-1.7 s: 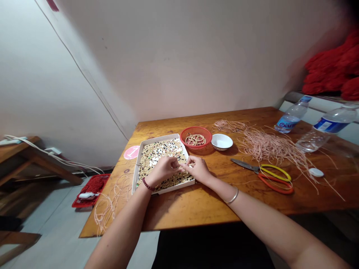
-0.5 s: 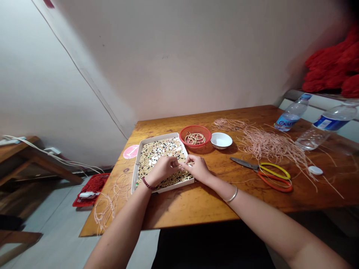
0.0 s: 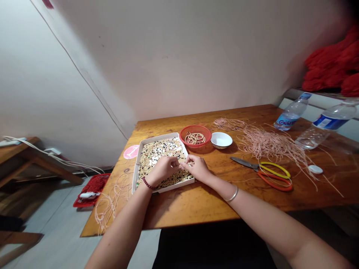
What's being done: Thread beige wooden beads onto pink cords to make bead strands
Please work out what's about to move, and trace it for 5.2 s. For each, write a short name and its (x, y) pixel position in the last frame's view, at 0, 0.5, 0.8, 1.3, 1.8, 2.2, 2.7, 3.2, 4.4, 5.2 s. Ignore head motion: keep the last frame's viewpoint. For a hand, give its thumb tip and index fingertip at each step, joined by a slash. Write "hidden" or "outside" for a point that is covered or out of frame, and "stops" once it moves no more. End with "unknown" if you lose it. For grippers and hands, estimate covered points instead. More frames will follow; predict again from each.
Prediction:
pink cord strung with beige beads: (187, 164) (188, 163) (188, 161) (188, 162) (188, 163) (188, 164) (187, 163) (186, 160) (188, 160) (200, 175)
left hand: (181, 167)/(177, 169) (182, 167)/(178, 168) (183, 167)/(180, 165) (183, 167)/(178, 167) (183, 167)/(177, 167) (182, 167)/(178, 168) (183, 164)/(181, 164) (182, 162)/(185, 162) (181, 169)/(180, 171) (181, 172)/(180, 173)
right hand: (182, 162)/(186, 166) (183, 161)/(187, 164) (185, 161)/(187, 160) (184, 162)/(189, 162) (185, 162)/(190, 162) (183, 163)/(186, 164) (184, 161)/(184, 166) (186, 155)/(186, 163) (186, 161)/(185, 161) (190, 156)/(189, 156)

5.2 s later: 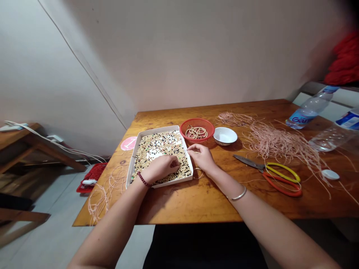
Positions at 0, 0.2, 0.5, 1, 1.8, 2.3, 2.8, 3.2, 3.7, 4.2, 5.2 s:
pink cord strung with beige beads: (198, 172) (197, 174) (190, 156) (190, 156) (190, 157) (190, 157) (189, 157) (184, 157) (186, 156) (187, 154) (189, 155)
left hand: (177, 167)/(177, 168) (178, 162)/(179, 162) (180, 156)/(180, 156) (181, 157)/(179, 156) (180, 155)/(179, 157) (180, 155)/(180, 155) (180, 157)/(181, 157) (178, 157)/(177, 158) (175, 156)/(175, 154) (180, 168)/(181, 169) (175, 154)/(174, 155)
right hand: (188, 151)/(187, 151) (186, 153)/(187, 154) (183, 155)/(184, 156) (182, 156)/(183, 157) (183, 156)/(184, 156) (183, 156)/(184, 156) (182, 156)/(183, 157) (183, 152)/(178, 155) (182, 156)/(181, 158) (184, 152)/(184, 155) (184, 153)/(185, 156)

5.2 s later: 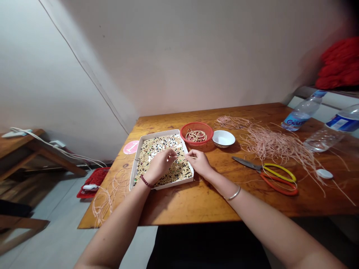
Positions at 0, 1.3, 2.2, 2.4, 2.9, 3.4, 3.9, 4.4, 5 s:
pink cord strung with beige beads: (190, 158) (187, 161) (186, 161) (186, 162) (182, 157) (184, 157) (185, 161) (194, 178) (192, 171)
left hand: (177, 157)/(176, 158) (179, 156)/(177, 157) (180, 156)/(176, 157) (180, 156)/(177, 157) (176, 151)/(179, 157) (174, 149)/(174, 151) (183, 163)/(185, 166) (182, 160)/(183, 163) (169, 147)/(170, 151)

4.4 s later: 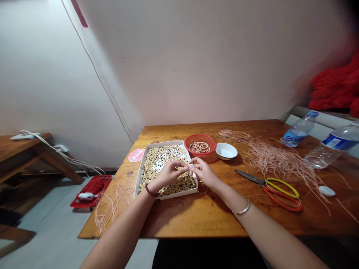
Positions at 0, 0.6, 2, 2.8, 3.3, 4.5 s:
pink cord strung with beige beads: (201, 187) (198, 180) (194, 175) (201, 185) (206, 180) (200, 180)
left hand: (190, 168)/(190, 172) (178, 155)/(177, 160) (193, 169)/(187, 168) (189, 168)/(191, 167) (188, 167)/(190, 168) (187, 167)/(186, 167)
right hand: (189, 165)/(189, 165) (188, 164)/(188, 170) (191, 162)/(191, 165) (195, 160)/(194, 165) (208, 152)/(208, 156) (190, 164)/(191, 168)

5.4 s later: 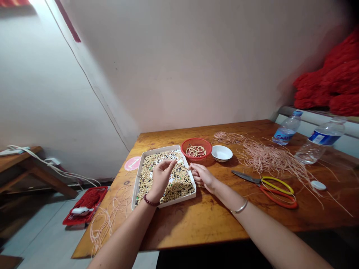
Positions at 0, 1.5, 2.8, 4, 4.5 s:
pink cord strung with beige beads: (188, 170) (198, 181) (191, 168) (212, 178) (219, 184)
left hand: (177, 162)/(177, 163) (174, 163)/(172, 166) (169, 160)/(169, 163) (164, 161)/(166, 161) (167, 161)/(168, 160)
right hand: (190, 163)/(190, 169) (195, 159)/(191, 164) (190, 164)/(190, 168) (212, 152)/(205, 152) (185, 175)/(182, 165)

